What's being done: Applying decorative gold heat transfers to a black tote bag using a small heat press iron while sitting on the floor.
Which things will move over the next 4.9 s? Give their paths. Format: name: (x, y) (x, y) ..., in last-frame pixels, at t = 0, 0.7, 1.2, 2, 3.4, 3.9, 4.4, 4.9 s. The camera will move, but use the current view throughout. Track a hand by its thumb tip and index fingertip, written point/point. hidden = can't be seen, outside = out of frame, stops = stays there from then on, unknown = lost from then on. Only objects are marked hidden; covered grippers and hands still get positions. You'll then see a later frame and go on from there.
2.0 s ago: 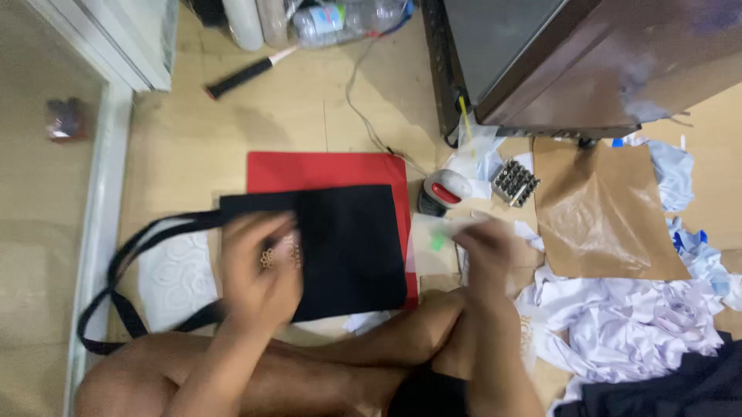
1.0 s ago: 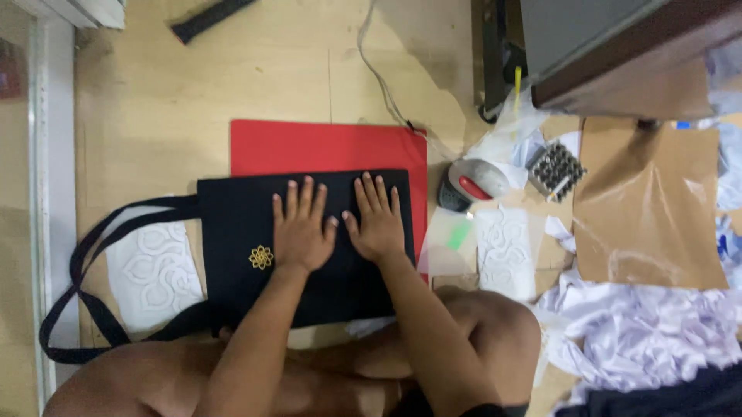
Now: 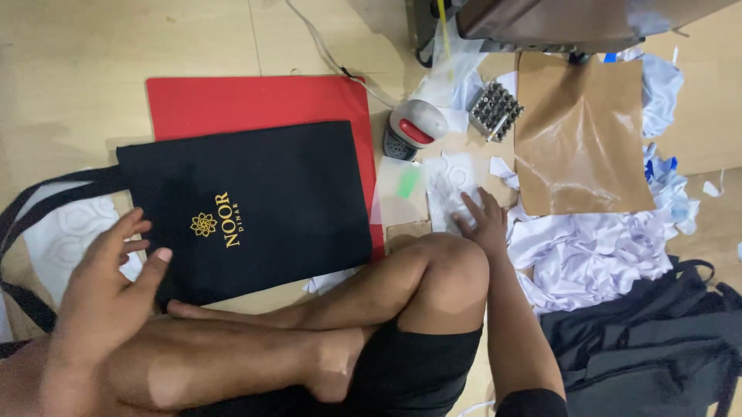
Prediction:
gold floral transfer sheet: (453, 190) (299, 186) (303, 179) stops
white and red mini heat press iron: (417, 124) (417, 124) (417, 124) (417, 124) (417, 124) (417, 124) (395, 115) (405, 109)
left hand: (168, 254)/(141, 209) (265, 189)/(262, 181) (308, 205)/(285, 172) (317, 188)/(300, 155) (315, 196)/(294, 160) (311, 194)/(288, 160) (319, 193)/(285, 160) (320, 193)/(285, 158)
right hand: (454, 218)/(464, 194) (365, 166)/(345, 174) (344, 163)/(354, 164) (324, 161)/(329, 132) (302, 185)/(306, 149) (302, 186)/(310, 149) (401, 127)/(416, 99) (397, 124)/(427, 109)

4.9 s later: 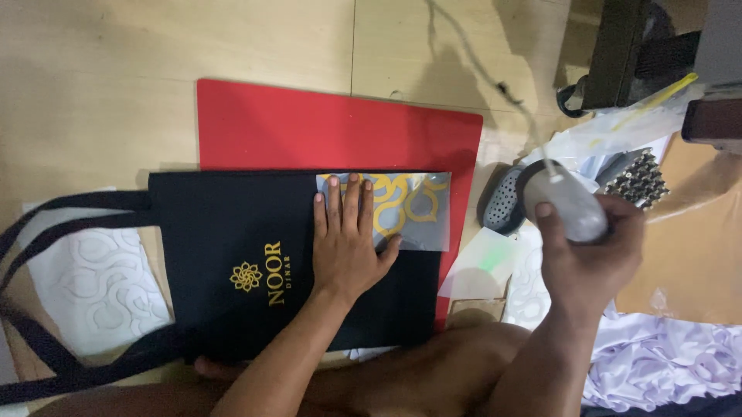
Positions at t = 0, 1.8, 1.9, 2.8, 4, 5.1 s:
white and red mini heat press iron: (563, 204) hidden hidden (346, 182) (424, 190) (360, 196)
right hand: (539, 209)/(584, 202) outside outside (326, 170)/(354, 159) (422, 170)/(424, 177) (349, 176)/(365, 187)

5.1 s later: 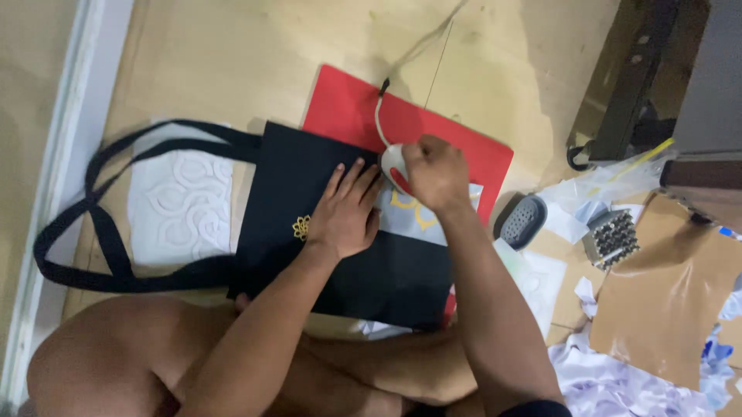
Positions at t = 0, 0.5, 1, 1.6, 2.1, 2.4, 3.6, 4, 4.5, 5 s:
white and red mini heat press iron: (406, 168) (402, 165) (403, 165) (418, 164) (438, 176) (432, 186) (411, 199) (435, 205) stops
left hand: (374, 214)/(379, 175) (372, 220)/(377, 201) (374, 221)/(375, 204) (372, 224)/(371, 211) (373, 223)/(375, 205) (370, 226)/(374, 206) (374, 217)/(378, 176) (376, 216)/(378, 178) (381, 207)/(380, 172) (395, 205)/(393, 161)
right hand: (414, 142)/(418, 157) (408, 140)/(412, 159) (408, 150)/(412, 155) (427, 137)/(422, 134) (444, 149)/(444, 162) (439, 158)/(441, 175) (423, 174)/(420, 192) (454, 177)/(443, 185) (447, 183)/(439, 199) (449, 180)/(442, 193)

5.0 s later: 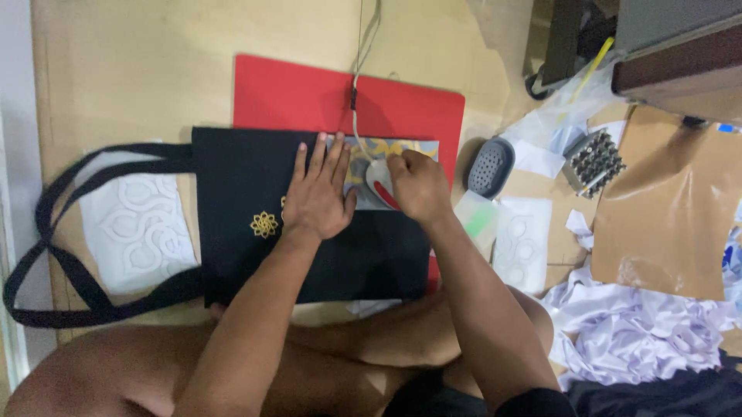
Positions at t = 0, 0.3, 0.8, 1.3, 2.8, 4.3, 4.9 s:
white and red mini heat press iron: (391, 182) (419, 170) (418, 170) (418, 171) (420, 157) (422, 163) (421, 165)
left hand: (356, 190)/(344, 146) (354, 190)/(342, 144) (353, 193)/(339, 145) (357, 188)/(342, 145) (354, 191)/(333, 140) stops
right hand: (397, 153)/(399, 167) (431, 138)/(430, 159) (429, 142)/(424, 158) (428, 143)/(422, 158) (432, 126)/(427, 143) (436, 138)/(431, 155) (433, 137)/(429, 154)

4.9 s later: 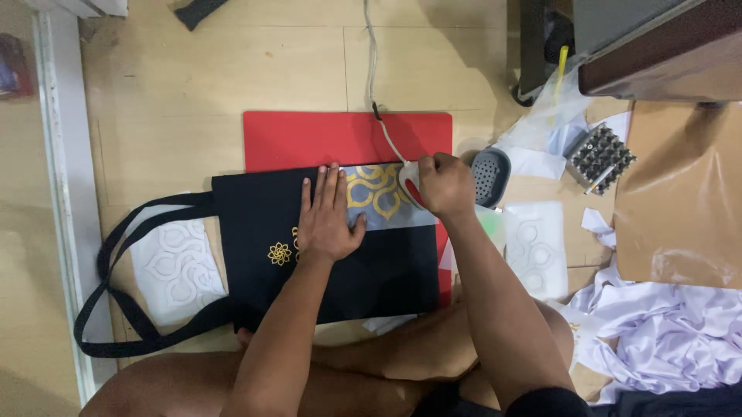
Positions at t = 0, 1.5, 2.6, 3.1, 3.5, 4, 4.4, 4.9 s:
white and red mini heat press iron: (421, 184) (383, 165) (376, 191) (363, 196) (391, 191) (401, 183) (439, 177) (486, 173)
left hand: (362, 215)/(339, 173) (359, 211)/(333, 165) (338, 216)/(309, 178) (339, 209)/(313, 168) (333, 207)/(306, 166) (336, 204)/(305, 161) (377, 215)/(361, 172) (297, 204)/(275, 174)
right hand: (426, 155)/(429, 172) (390, 133)/(390, 149) (379, 160)/(382, 166) (358, 172)/(359, 182) (389, 175)/(388, 188) (406, 166)/(406, 163) (456, 157)/(451, 150) (506, 134)/(519, 141)

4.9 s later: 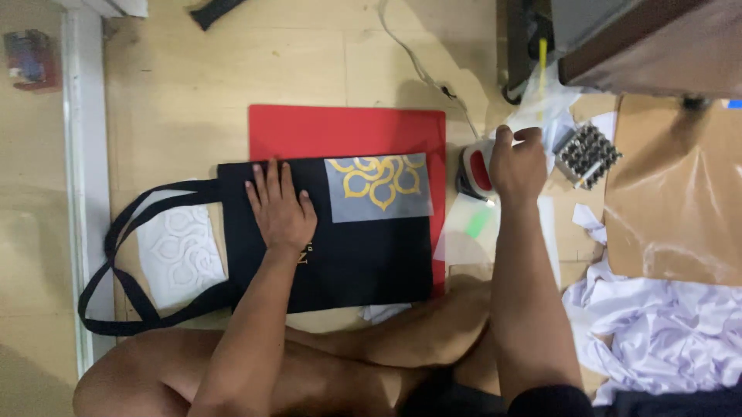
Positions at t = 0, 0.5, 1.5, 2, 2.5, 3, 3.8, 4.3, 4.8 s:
gold floral transfer sheet: (378, 188) (378, 188) (373, 185) (370, 187) (374, 188) (376, 178) (389, 182) (425, 177) (436, 175)
left hand: (303, 193)/(282, 164) (304, 196)/(281, 165) (305, 193)/(281, 164) (330, 194)/(341, 169) (334, 190)/(343, 164) (326, 202)/(333, 182) (330, 208)/(334, 183) stops
right hand: (505, 129)/(519, 137) (338, 169)/(329, 159) (366, 172)/(353, 150) (362, 170)/(355, 169) (365, 172)/(361, 170) (360, 197)/(366, 186) (383, 195)/(385, 204) (445, 184)/(444, 193) (460, 180)/(457, 188)

